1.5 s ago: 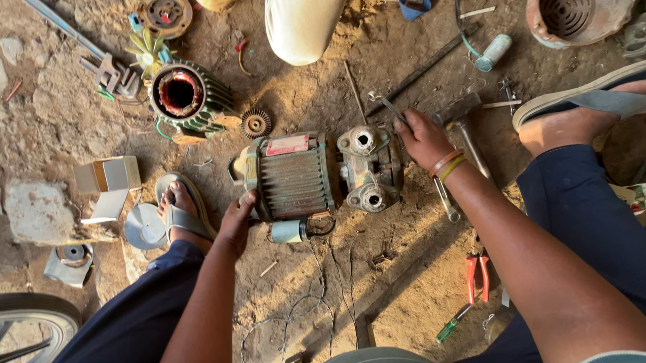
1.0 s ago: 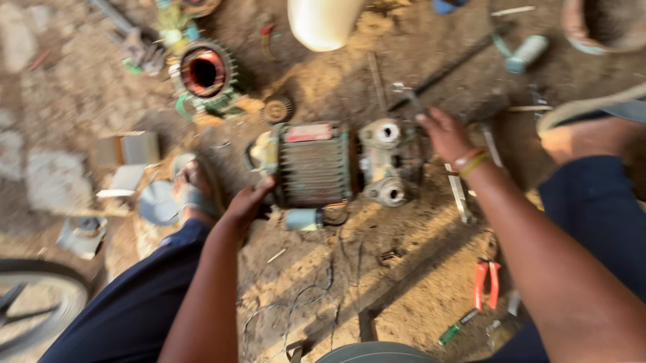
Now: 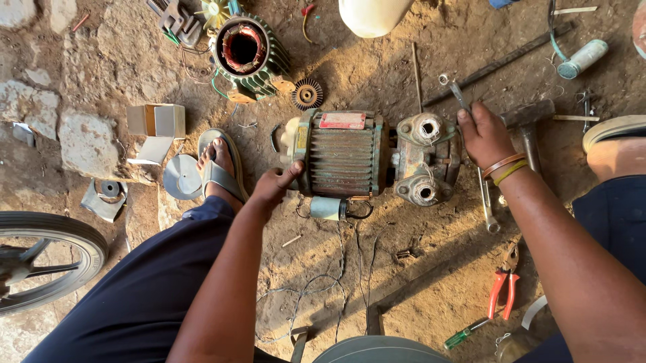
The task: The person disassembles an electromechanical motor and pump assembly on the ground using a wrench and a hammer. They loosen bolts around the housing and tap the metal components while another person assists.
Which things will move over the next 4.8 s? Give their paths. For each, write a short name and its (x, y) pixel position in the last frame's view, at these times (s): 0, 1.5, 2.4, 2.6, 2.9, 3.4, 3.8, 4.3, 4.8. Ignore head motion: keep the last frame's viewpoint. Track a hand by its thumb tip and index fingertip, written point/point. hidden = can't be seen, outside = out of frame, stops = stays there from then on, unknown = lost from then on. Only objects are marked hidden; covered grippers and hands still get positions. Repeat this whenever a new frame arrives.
small steel ring wrench: (465, 106) (466, 102) (465, 107) (462, 107) (463, 104) (456, 103) (464, 102) (537, 106) (497, 151)
left hand: (299, 168)/(287, 175) (292, 161)/(306, 156) (293, 161)/(304, 152) (291, 160)/(303, 153) (291, 158)/(277, 179) (287, 159)/(302, 154) (289, 160)/(295, 168) (289, 159)/(297, 155) (295, 161)/(295, 172)
right hand: (459, 112)/(470, 120) (458, 110)/(467, 119) (457, 111)/(463, 114) (451, 112)/(461, 118) (456, 109)/(464, 116) (452, 109)/(459, 100) (457, 105)/(462, 118) (534, 89)/(518, 100) (488, 152)/(483, 144)

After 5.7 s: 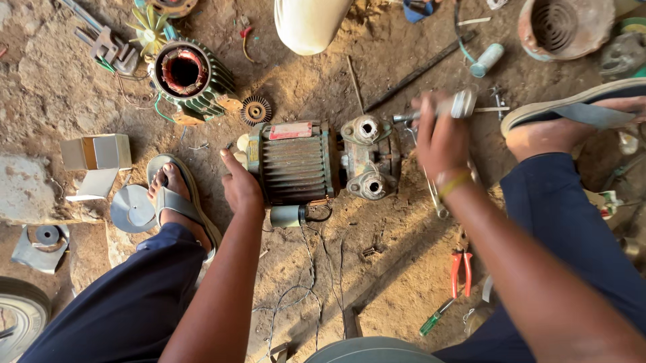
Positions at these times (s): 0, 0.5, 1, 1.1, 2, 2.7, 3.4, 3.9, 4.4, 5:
small steel ring wrench: (429, 111) (398, 93) (452, 120) (440, 139) (430, 112) (443, 67) (426, 146) (408, 93) (449, 112) (413, 65)
left hand: (221, 151)/(233, 175) (219, 153)/(231, 162) (222, 152)/(232, 165) stops
right hand: (422, 102)/(419, 96) (385, 85)/(391, 102) (444, 110)/(441, 112) (429, 128)/(427, 125) (420, 101)/(418, 104) (423, 64)/(427, 81) (415, 143)/(415, 134) (401, 64)/(406, 81) (441, 101)/(435, 105) (402, 47)/(403, 62)

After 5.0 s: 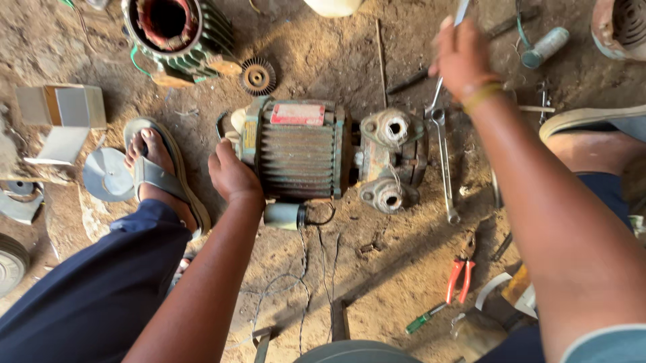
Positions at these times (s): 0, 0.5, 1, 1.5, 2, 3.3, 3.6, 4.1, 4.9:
small steel ring wrench: (450, 48) (501, 78) (462, 166) (479, 103) (482, 133) (468, 166) (484, 104) (430, 65) (497, 98)
left hand: (220, 141)/(228, 144) (222, 140)/(229, 144) (219, 142)/(226, 147) (220, 144)/(229, 145) (219, 144)/(227, 146) (208, 146)/(216, 159) (227, 147)/(239, 172) (248, 155)/(247, 172) (241, 155)/(234, 178)
right hand: (442, 24)/(438, 43) (499, 67)/(485, 78) (452, 164)/(452, 153) (469, 95)/(462, 93) (475, 125)/(468, 125) (460, 158)/(461, 148) (475, 96)/(471, 90) (426, 39)/(422, 61) (491, 92)/(480, 91)

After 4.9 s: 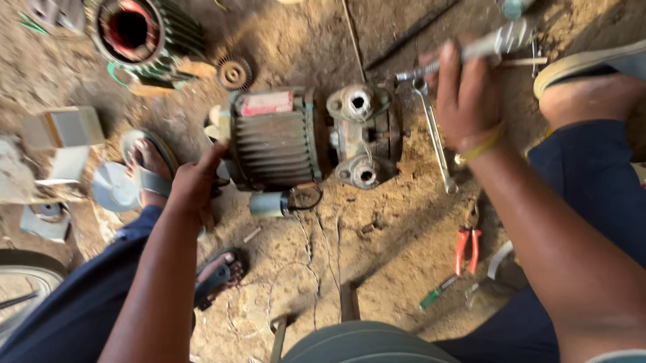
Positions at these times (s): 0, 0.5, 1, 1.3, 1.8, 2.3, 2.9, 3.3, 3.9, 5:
small steel ring wrench: (456, 58) (430, 109) (405, 39) (438, 21) (445, 84) (447, 104) (401, 62) (455, 20) (432, 148) (418, 93)
left hand: (222, 152)/(224, 175) (219, 161)/(241, 157) (232, 150)/(230, 161) (212, 151)/(237, 151) (222, 158)/(219, 166) (207, 150)/(215, 155) (217, 159)/(210, 165) (204, 149)/(231, 150) (213, 164)/(220, 176) (214, 152)/(211, 177)
right hand: (447, 53)/(440, 54) (419, 101)/(417, 96) (392, 24)/(397, 35) outside (432, 81)/(436, 74) (434, 94)/(427, 80) (389, 35)/(398, 57) outside/(455, 16) (422, 154)/(425, 136) (419, 65)/(410, 71)

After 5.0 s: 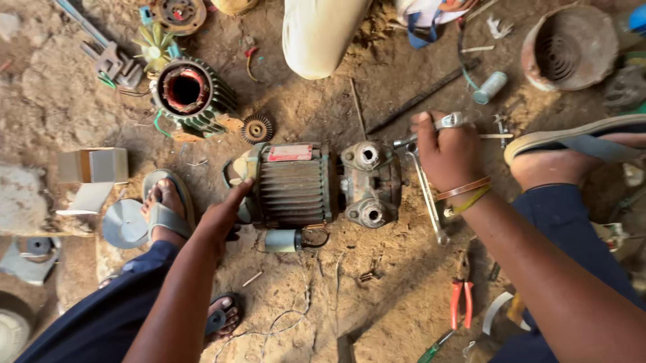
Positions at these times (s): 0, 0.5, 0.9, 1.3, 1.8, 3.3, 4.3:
small steel ring wrench: (426, 131) (419, 90) (513, 170) (424, 234) (420, 226) (406, 238) (406, 238)
metal-handled hammer: (469, 167) (469, 167) (469, 167) (469, 167) (469, 167) (460, 157) (505, 196)
left hand: (250, 182)/(240, 209) (248, 184)/(241, 206) (242, 181)/(245, 183) (237, 178)/(248, 179) (233, 169)/(236, 182) (239, 147)/(251, 157) (237, 146)/(243, 160)
right hand: (425, 111)/(418, 118) (412, 63)/(414, 91) (497, 157)/(483, 170) (421, 209)/(424, 232) (414, 225)/(423, 236) (450, 167)/(459, 174) (485, 187)/(463, 197)

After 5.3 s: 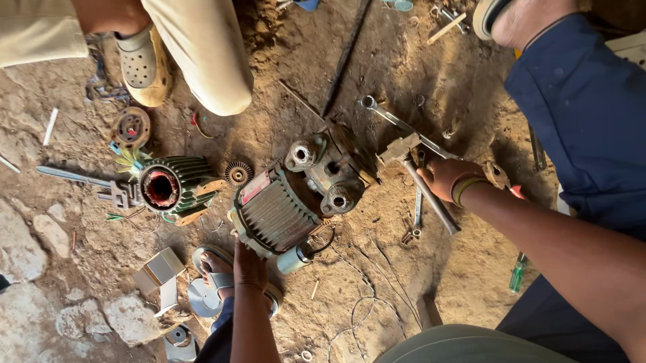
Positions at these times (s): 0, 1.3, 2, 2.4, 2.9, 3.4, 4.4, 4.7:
small steel ring wrench: (419, 200) (438, 156) (421, 151) (375, 148) (368, 144) (359, 145) (366, 135) (388, 131)
left hand: (238, 236)/(254, 226) (219, 217)/(247, 239) (223, 236)/(247, 233) (224, 212)/(251, 235) (222, 240)/(251, 227) (230, 249)/(253, 231) (230, 228)/(246, 230) (232, 214)/(255, 232)
right hand: (421, 172)/(438, 178) (449, 156)/(462, 160) (424, 167)/(427, 180) (399, 155)/(395, 184) (392, 166)/(385, 161) (381, 167)/(399, 181) (388, 158)/(402, 173) (407, 159)/(417, 179)

